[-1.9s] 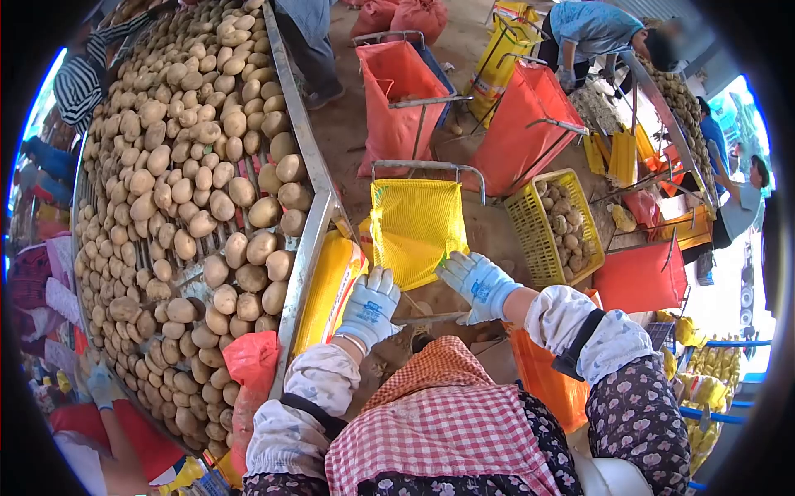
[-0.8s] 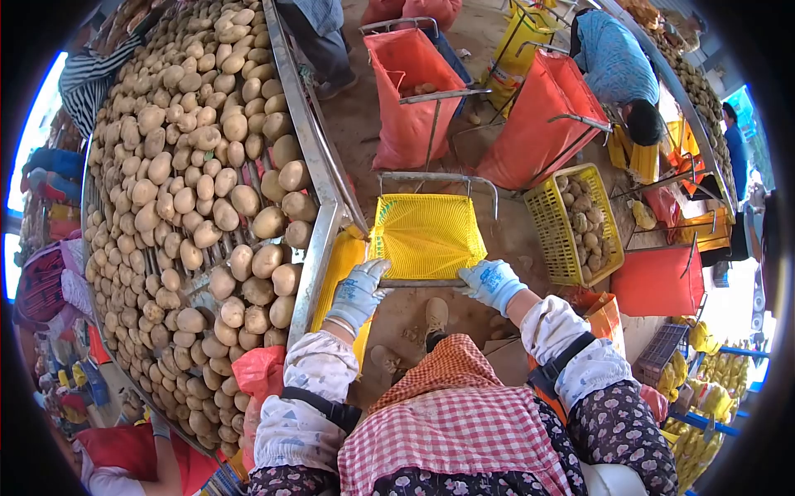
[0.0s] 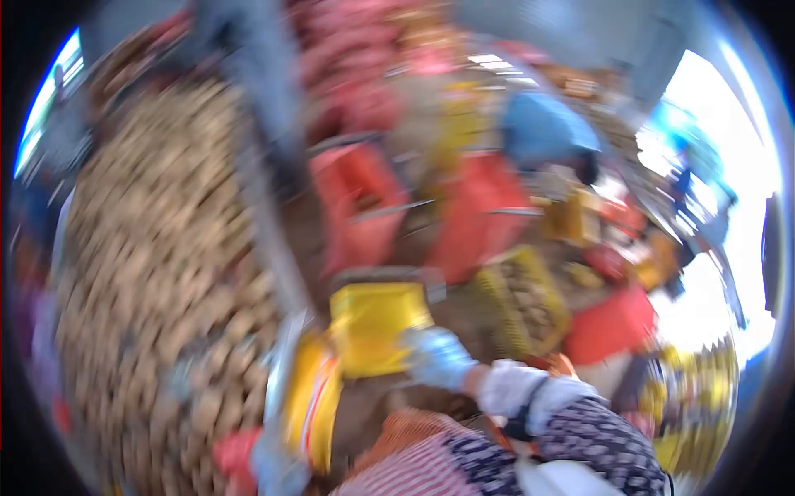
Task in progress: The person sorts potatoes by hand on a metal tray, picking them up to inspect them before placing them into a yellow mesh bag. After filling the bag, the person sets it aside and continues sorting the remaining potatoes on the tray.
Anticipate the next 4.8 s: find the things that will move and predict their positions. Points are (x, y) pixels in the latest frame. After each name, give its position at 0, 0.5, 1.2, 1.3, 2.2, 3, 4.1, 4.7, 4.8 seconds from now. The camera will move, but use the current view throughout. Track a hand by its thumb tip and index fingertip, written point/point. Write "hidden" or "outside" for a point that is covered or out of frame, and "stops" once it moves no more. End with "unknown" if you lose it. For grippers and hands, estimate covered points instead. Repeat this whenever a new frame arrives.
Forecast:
large rough brown potato: hidden hidden hidden hidden hidden hidden (180, 411) (188, 453) (180, 464)
left hand: (294, 448)/(275, 424) (172, 434)/(147, 417) outside outside (178, 479)/(152, 466) (178, 489)/(169, 483) (210, 482)/(182, 458) (171, 486)/(143, 454) (156, 494)/(144, 463)
right hand: (410, 361)/(405, 349) (349, 422)/(343, 412) (201, 487)/(196, 473) (204, 482)/(202, 468) (164, 467)/(163, 450) (157, 451)/(150, 440) (142, 391)/(133, 426) (151, 453)/(162, 455) (160, 463)/(170, 465)

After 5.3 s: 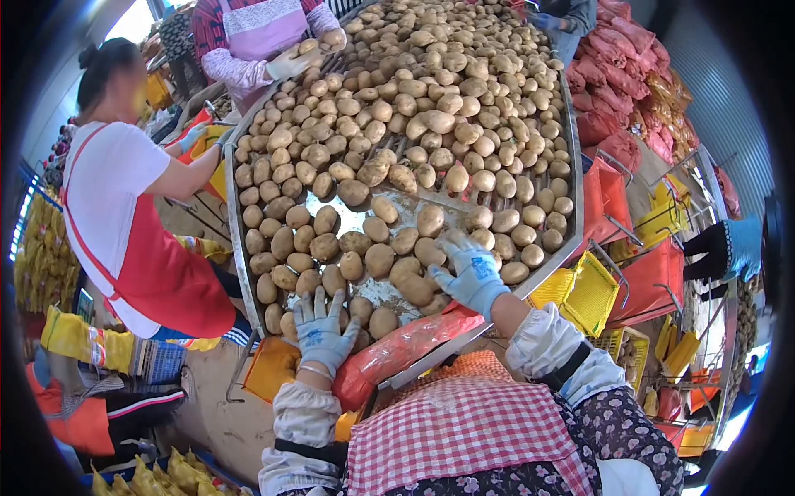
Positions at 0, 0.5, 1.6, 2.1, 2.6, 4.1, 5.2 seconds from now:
large smooth potato: hidden hidden (430, 240) (445, 258) (488, 232) hidden hidden
left hand: (349, 316)/(331, 287) (363, 322)/(344, 289) (444, 261)/(413, 219) (424, 252)/(460, 261) (464, 232)/(494, 252) (420, 282)/(401, 244) (432, 262)/(409, 228)
right hand: (432, 271)/(440, 242) (418, 289)/(420, 263) (446, 254)/(427, 208) (473, 229)/(458, 233) (491, 236)/(473, 210) (473, 257)/(469, 237) (449, 257)/(444, 244)

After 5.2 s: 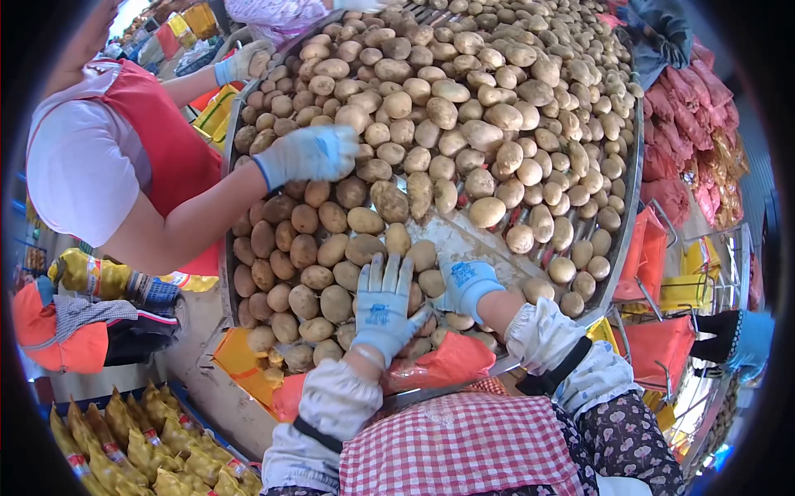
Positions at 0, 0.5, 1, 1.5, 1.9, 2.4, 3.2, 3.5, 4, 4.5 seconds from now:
round tan potato: hidden hidden hidden (520, 308) (490, 308) (520, 333) hidden hidden hidden hidden
oval brown potato: hidden hidden (437, 252) (448, 281) (468, 275) hidden hidden hidden hidden hidden
left hand: (424, 306)/(407, 261) (444, 293)/(432, 237) (440, 260)/(436, 224) (449, 298)/(446, 264) (432, 294)/(422, 252) (357, 322)/(336, 292) (365, 272)/(341, 237) (342, 318)/(330, 283) (325, 292)/(298, 262) (304, 351)/(289, 316)
right hand: (448, 297)/(449, 277) (455, 295)/(457, 269) (557, 351)/(552, 348) (531, 277)/(505, 277) (474, 286)/(460, 286) (524, 310)/(509, 305) (582, 236)/(581, 221) (438, 273)/(439, 244) (379, 316)/(380, 283) (358, 318)/(350, 271)

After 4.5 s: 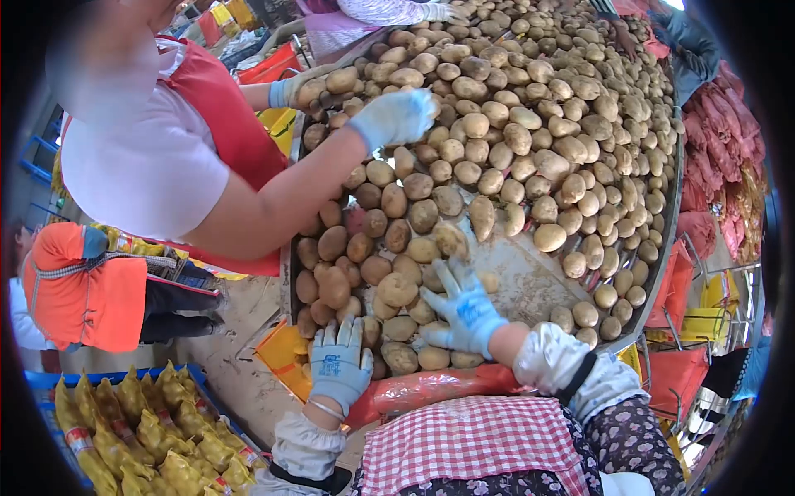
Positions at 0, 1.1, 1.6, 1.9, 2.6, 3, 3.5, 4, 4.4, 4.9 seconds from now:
oval pale potato: hidden hidden hidden hidden (475, 304) (475, 304) (475, 304) (527, 301) (557, 305) (563, 320)
oblong tan potato: hidden hidden hidden hidden hidden hidden hidden (488, 325) (487, 313) (553, 293)
left hand: (368, 355)/(357, 320) (327, 319)/(319, 298) (361, 338)/(348, 298) (329, 297)/(313, 268) (391, 369)/(379, 329) (450, 387)/(455, 356) (477, 355)/(485, 319) (468, 334)/(466, 306) (487, 309)/(480, 296) (464, 267)/(459, 239)
right hand: (429, 327)/(426, 282) (399, 326)/(395, 291) (456, 250)/(460, 215) (421, 324)/(408, 299) (499, 388)/(497, 361) (527, 382)/(533, 367) (525, 323)/(530, 297) (547, 294)/(511, 289) (566, 286)/(533, 281) (562, 293)/(544, 284)

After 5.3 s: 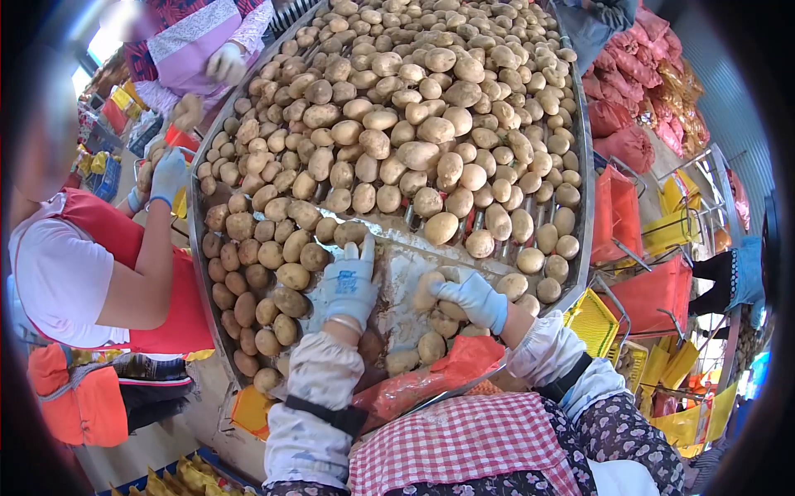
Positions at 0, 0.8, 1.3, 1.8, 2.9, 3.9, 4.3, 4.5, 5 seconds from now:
oval pale potato: (452, 306) (482, 328) (633, 235) hidden hidden hidden hidden hidden hidden
oblong tan potato: (426, 291) (471, 298) hidden hidden hidden hidden hidden hidden hidden
left hand: (379, 271)/(368, 243) (475, 311)/(469, 278) (386, 182)/(435, 205) (484, 281)/(499, 274) (392, 300)/(361, 268) (351, 351)/(324, 320) (371, 361)/(334, 324) (331, 382)/(295, 354) (381, 423)/(357, 392)
right hand: (430, 287)/(421, 283) (488, 284)/(451, 294) (641, 216)/(624, 212) (518, 275)/(492, 247) (568, 257)/(556, 266) (528, 292)/(537, 265) (501, 311)/(503, 265) (484, 325)/(482, 268) (463, 330)/(448, 278)

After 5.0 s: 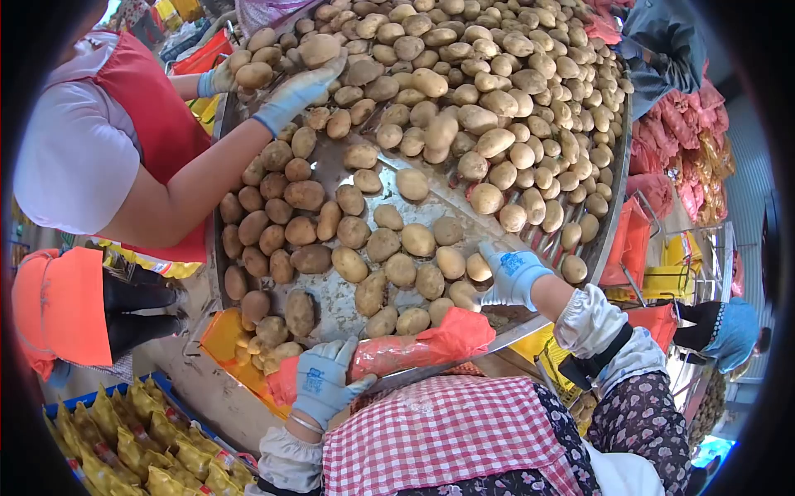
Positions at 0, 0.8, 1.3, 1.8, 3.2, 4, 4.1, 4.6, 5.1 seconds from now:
small tan potato: hidden hidden hidden hidden (430, 159) (439, 241) (431, 245) (425, 280) (486, 284)
pale spotted potato: hidden hidden hidden hidden hidden (321, 181) (332, 195) (404, 255) (472, 254)
left hand: (374, 377)/(355, 338) (322, 329)/(308, 294) (302, 331)/(289, 298) (344, 285)/(336, 252) (359, 187)/(352, 160) (324, 161)/(334, 164) (316, 162)/(346, 173) (389, 233)/(405, 240) (368, 283)/(361, 241)
right hand: (479, 298)/(477, 242) (440, 311)/(432, 256) (390, 302)/(396, 276) (376, 219)/(378, 195) (432, 159)/(428, 148) (441, 217)/(417, 231) (429, 220)/(405, 232) (422, 244)/(403, 254) (492, 235)/(453, 261)

